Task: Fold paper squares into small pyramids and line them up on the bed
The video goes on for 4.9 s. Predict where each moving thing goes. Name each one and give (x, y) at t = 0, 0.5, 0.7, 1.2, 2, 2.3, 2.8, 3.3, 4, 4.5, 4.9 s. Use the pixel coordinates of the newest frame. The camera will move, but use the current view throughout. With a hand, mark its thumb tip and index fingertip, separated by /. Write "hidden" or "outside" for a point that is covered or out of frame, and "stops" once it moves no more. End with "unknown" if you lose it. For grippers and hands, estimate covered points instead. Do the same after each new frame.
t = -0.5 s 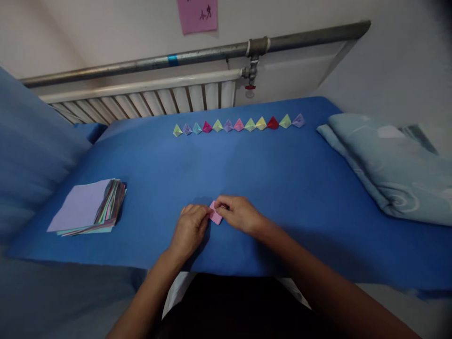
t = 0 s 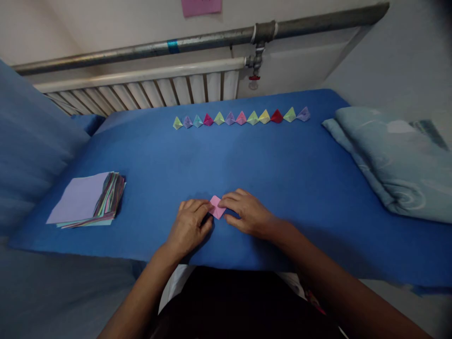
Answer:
pink folded paper: (217, 207) (217, 207) (217, 207) (216, 207) (217, 207) (217, 207) (219, 206) (218, 206) (218, 209) (213, 208) (217, 194)
left hand: (210, 216)/(215, 208) (212, 214)/(214, 208) (212, 213)/(215, 209) (212, 211)/(212, 207) (209, 205)/(207, 207) (207, 203)/(204, 206) (211, 207)/(219, 202) (199, 213)/(216, 205) (218, 199)/(225, 199) (213, 206)/(213, 204) (216, 194)/(209, 194)
right hand: (225, 216)/(217, 209) (223, 212)/(218, 209) (225, 211)/(220, 208) (225, 207)/(221, 208) (226, 201)/(224, 206) (227, 199)/(226, 206) (227, 199)/(226, 206) (227, 202)/(229, 204) (227, 202)/(230, 204) (230, 195)/(232, 194) (218, 201)/(219, 199)

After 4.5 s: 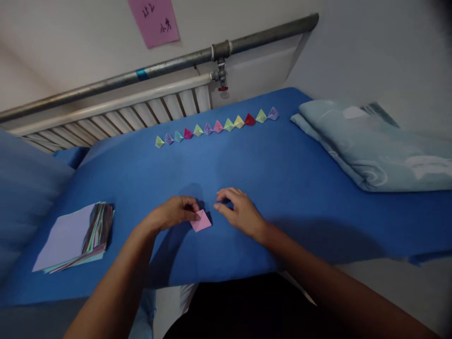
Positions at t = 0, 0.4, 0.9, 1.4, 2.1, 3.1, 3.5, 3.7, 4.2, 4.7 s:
pink folded paper: (201, 220) (201, 206) (205, 212) (208, 215) (211, 223) (213, 221) (213, 221) (214, 220) (216, 217) (212, 218)
left hand: (200, 219)/(200, 217) (199, 207)/(193, 208) (203, 215)/(200, 210) (205, 214)/(206, 216) (208, 230)/(211, 225) (207, 229)/(213, 221) (209, 230)/(218, 225) (209, 229)/(217, 222) (211, 223)/(215, 221) (204, 221)/(203, 223)
right hand: (216, 204)/(217, 203) (203, 214)/(204, 211) (208, 213)/(212, 221) (213, 212)/(209, 215) (219, 228)/(214, 225) (223, 226)/(218, 226) (223, 225)/(218, 224) (223, 224)/(222, 225) (221, 220)/(222, 224) (221, 218)/(222, 223)

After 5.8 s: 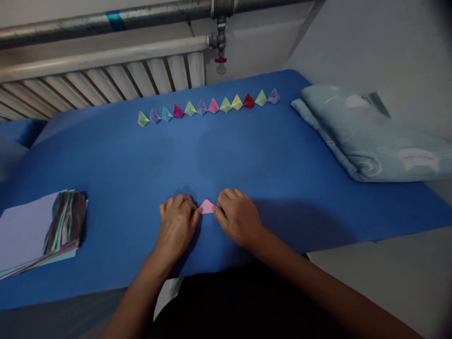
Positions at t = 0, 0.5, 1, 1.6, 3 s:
left hand: (201, 208)/(196, 211) (192, 207)/(190, 207) (208, 225)/(207, 211) (210, 224)/(211, 214) (191, 225)/(197, 212)
right hand: (215, 205)/(218, 209) (215, 204)/(218, 209) (216, 205)/(218, 209) (215, 222)/(207, 213) (217, 221)/(208, 213)

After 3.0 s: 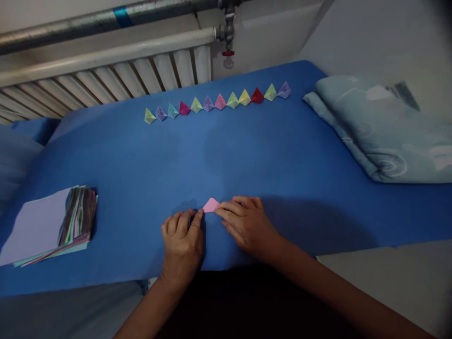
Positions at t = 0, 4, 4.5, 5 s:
pink folded paper: (211, 205) hidden (220, 214) (223, 227)

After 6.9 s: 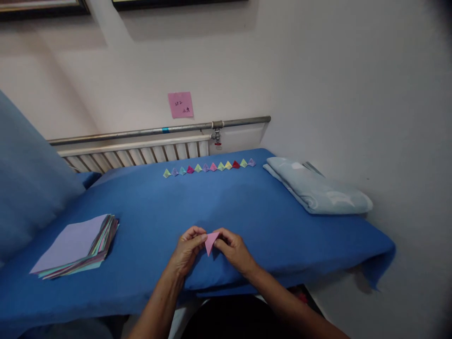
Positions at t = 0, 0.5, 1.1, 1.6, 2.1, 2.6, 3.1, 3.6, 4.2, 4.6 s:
left hand: (208, 234)/(204, 234) (218, 249)/(217, 235) (212, 242)/(212, 235) (211, 242)/(210, 238) (208, 241)/(205, 236) (214, 246)/(205, 238) (220, 250)/(215, 256) (220, 248)/(214, 259) (215, 243)/(209, 256) (217, 245)/(211, 258)
right hand: (213, 239)/(209, 240) (220, 236)/(216, 242) (216, 239)/(213, 232) (217, 238)/(211, 239) (219, 242)/(208, 241) (218, 234)/(215, 237) (215, 236)/(217, 242) (216, 233)/(222, 243) (215, 239)/(221, 248) (213, 237)/(218, 244)

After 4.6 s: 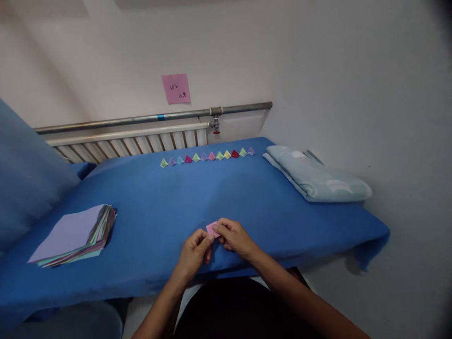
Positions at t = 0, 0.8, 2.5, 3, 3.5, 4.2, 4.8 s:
pink folded paper: (213, 230) (216, 239) (210, 237) (208, 232) (207, 237) stops
left hand: (215, 234)/(210, 246) (213, 231)/(209, 244) (209, 223)/(204, 230) (201, 233)/(204, 227) (203, 240)/(211, 241) (200, 242)/(206, 234) (204, 239)/(207, 237)
right hand: (212, 226)/(217, 233) (212, 227)/(217, 235) (210, 232)/(210, 227) unknown

